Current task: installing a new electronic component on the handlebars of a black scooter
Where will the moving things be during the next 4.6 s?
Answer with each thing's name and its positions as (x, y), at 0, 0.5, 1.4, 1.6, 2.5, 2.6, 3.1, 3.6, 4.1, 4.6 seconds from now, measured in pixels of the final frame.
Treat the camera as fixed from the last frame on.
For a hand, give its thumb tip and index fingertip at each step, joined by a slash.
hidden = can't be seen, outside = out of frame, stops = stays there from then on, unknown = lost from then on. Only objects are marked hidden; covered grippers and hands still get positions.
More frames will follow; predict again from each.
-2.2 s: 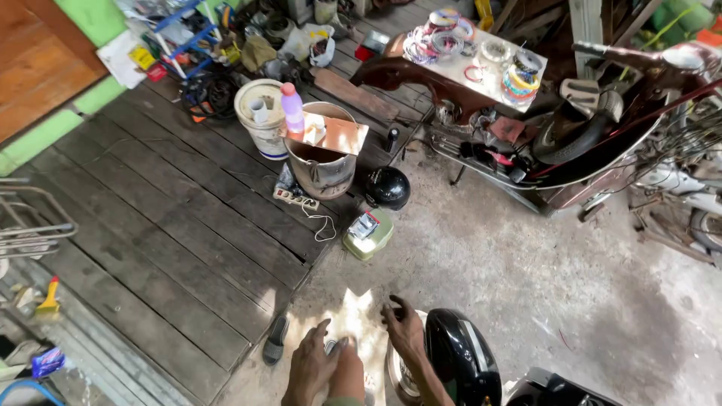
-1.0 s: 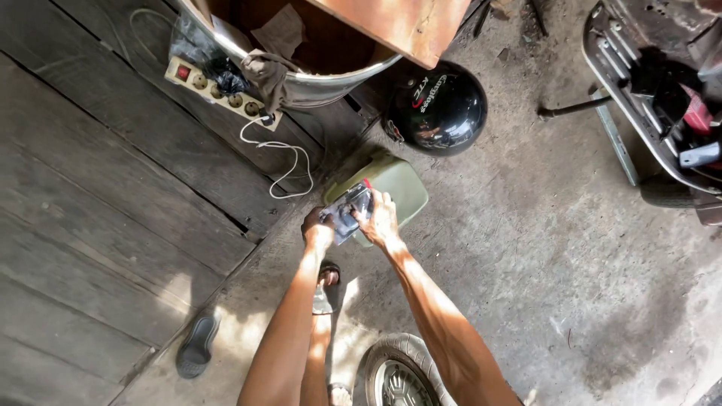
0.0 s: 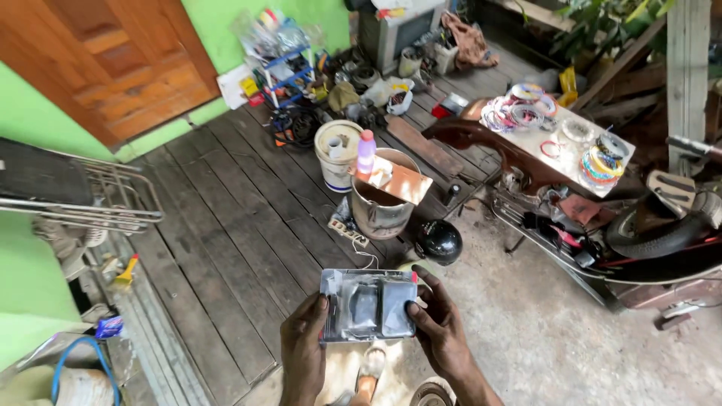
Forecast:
clear plastic blister pack: (368, 304) (368, 294) (336, 356) (342, 368) outside outside outside outside outside outside
left hand: (326, 303)/(333, 287) (318, 302)/(327, 301) outside outside outside outside outside outside outside outside
right hand: (412, 305)/(415, 269) (414, 298)/(417, 260) (392, 322)/(355, 332) (398, 359)/(366, 366) unknown

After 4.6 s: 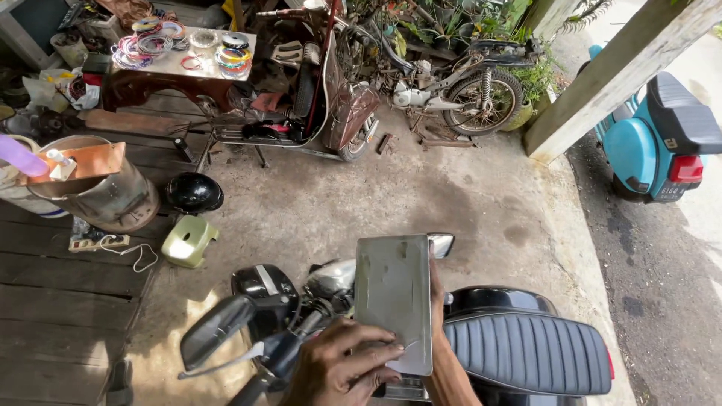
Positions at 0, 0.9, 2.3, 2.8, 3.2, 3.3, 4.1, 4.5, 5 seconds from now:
clear plastic blister pack: (394, 304) outside (662, 390) (677, 375) (642, 366) (632, 364) (650, 360) (653, 368) (674, 384)
white backing card with red edge: hidden hidden (476, 363) (478, 353) (497, 348) stops
small plastic bag of red connectors: hidden hidden (516, 356) (523, 337) (496, 338) (495, 338) (506, 338) (512, 342) (535, 335)
black electronic module with cable: hidden hidden (562, 377) (565, 362) (537, 362) (534, 362) (540, 360) stops
left hand: (400, 376)/(400, 346) (510, 362)/(509, 361) (470, 372)/(469, 380) (475, 363)/(443, 373) (500, 372)/(497, 370) (500, 366)/(495, 367) (499, 357)/(499, 357) (481, 368)/(478, 367) (468, 363)/(465, 365)
right hand: (361, 269)/(342, 277) (532, 367)/(518, 353) (542, 357)/(540, 360) (554, 346)/(550, 351) (521, 358)/(517, 354) (520, 360)/(515, 354) (521, 357)/(515, 344) (515, 346)/(515, 346) (547, 335)/(546, 336)

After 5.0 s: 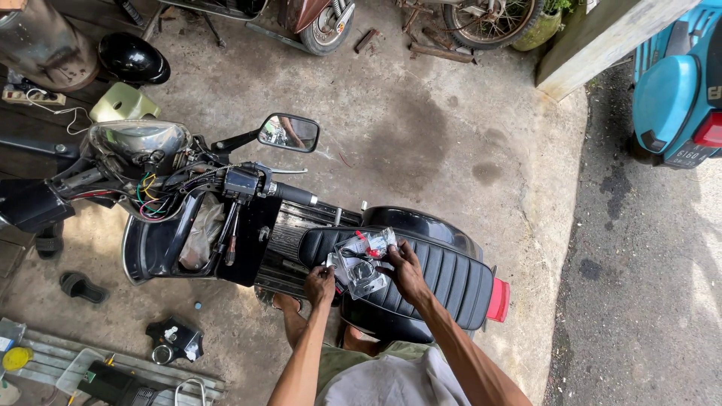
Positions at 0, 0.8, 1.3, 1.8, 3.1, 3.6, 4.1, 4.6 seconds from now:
clear plastic blister pack: (362, 272) (362, 272) (362, 272) (362, 272) (362, 272) (360, 272) (360, 267) (366, 289)
small plastic bag of red connectors: (378, 244) (378, 260) (387, 297) hidden (381, 261) stops
left hand: (331, 265)/(331, 268) (357, 268)/(364, 270) (354, 276)/(359, 275) (336, 291)/(340, 276) (320, 283)/(322, 277) (362, 280)/(361, 267) (362, 285)/(359, 263) (369, 283)/(356, 261)
right hand: (391, 246)/(391, 248) (386, 254)/(388, 255) (393, 252)/(393, 252) (402, 269)/(383, 262) (384, 258)/(386, 245) (385, 262)/(384, 254) (378, 268)/(378, 264) (373, 266)/(378, 265)

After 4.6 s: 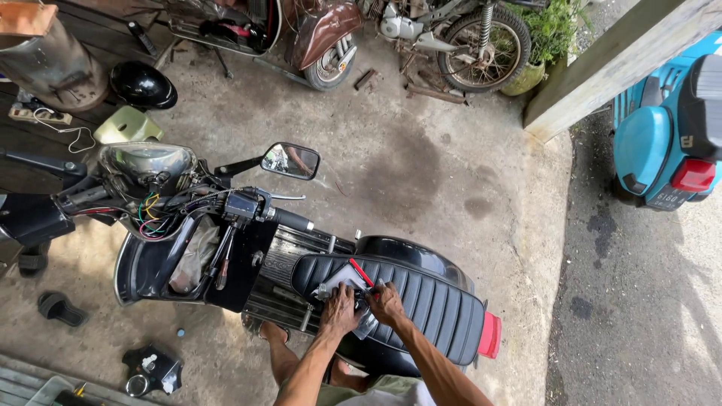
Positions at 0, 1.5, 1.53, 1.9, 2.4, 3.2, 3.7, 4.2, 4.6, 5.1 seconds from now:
black electronic module with cable: (358, 302) (340, 295) (340, 295) (334, 301) (335, 284) (334, 287) (302, 307) (345, 316) (356, 306) (397, 270)
left hand: (362, 311)/(350, 288) (348, 296)/(347, 294) (348, 297)/(347, 294) (346, 297)/(343, 292) (331, 275)/(335, 275) (332, 289)/(331, 291) (304, 298)/(303, 300) (316, 293)/(316, 300) (325, 292)/(319, 277) (311, 292)/(305, 288)
right hand: (367, 294)/(372, 294) (367, 304)/(367, 292) (368, 304)/(368, 293) (390, 305)/(393, 293) (362, 276)/(360, 281) (369, 278)/(381, 277) (350, 307)/(360, 282) (337, 331)/(335, 304) (373, 294)/(354, 302) (410, 269)/(395, 266)

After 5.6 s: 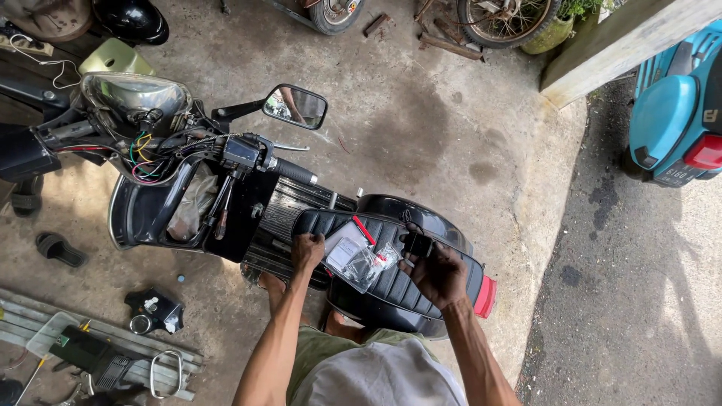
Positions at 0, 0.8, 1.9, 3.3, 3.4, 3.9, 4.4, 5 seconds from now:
black electronic module with cable: (417, 244) (364, 250) (370, 292) (292, 234) (280, 207) (218, 175) (221, 167) (243, 161)
left hand: (322, 236)/(323, 242) (351, 284)/(350, 281) (361, 310)/(361, 300) (271, 262)/(275, 251) (255, 261)/(259, 255) (217, 246)/(222, 244) (202, 192)/(214, 187) (230, 159)/(230, 160)
right hand: (437, 244)/(413, 228) (383, 252)/(356, 233) (381, 307)/(358, 279) (294, 238)/(294, 229) (267, 223)/(273, 213) (197, 186)/(215, 191) (190, 176)/(210, 165) (200, 169)/(216, 160)

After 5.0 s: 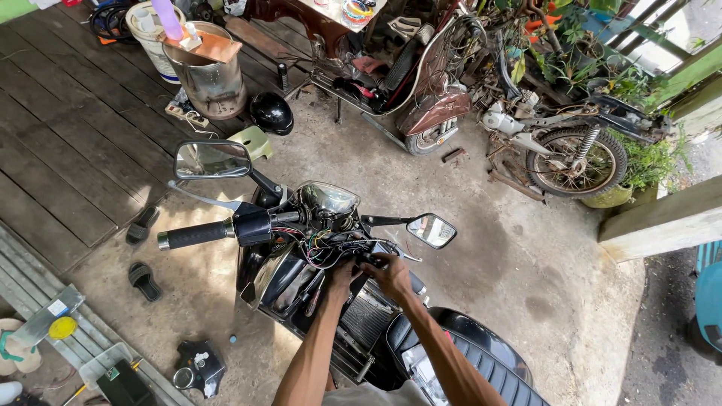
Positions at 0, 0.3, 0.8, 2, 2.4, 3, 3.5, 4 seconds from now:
black electronic module with cable: (376, 261) (397, 264) (407, 265) (391, 284) (399, 298) (388, 294) (394, 299) (425, 319)
left hand: (355, 253)/(353, 253) (356, 256)/(355, 259) (355, 253)/(354, 257) (359, 261)/(356, 260) (357, 262)/(354, 260) (360, 264)/(356, 256) (362, 265)/(355, 256) (359, 272)/(356, 271)
right hand: (358, 265)/(366, 259) (385, 263)/(395, 260) (396, 270)/(403, 262) (387, 292)/(385, 277) (394, 305)/(395, 292) (383, 303)/(384, 290) (390, 308)/(392, 294) (424, 329)/(422, 317)

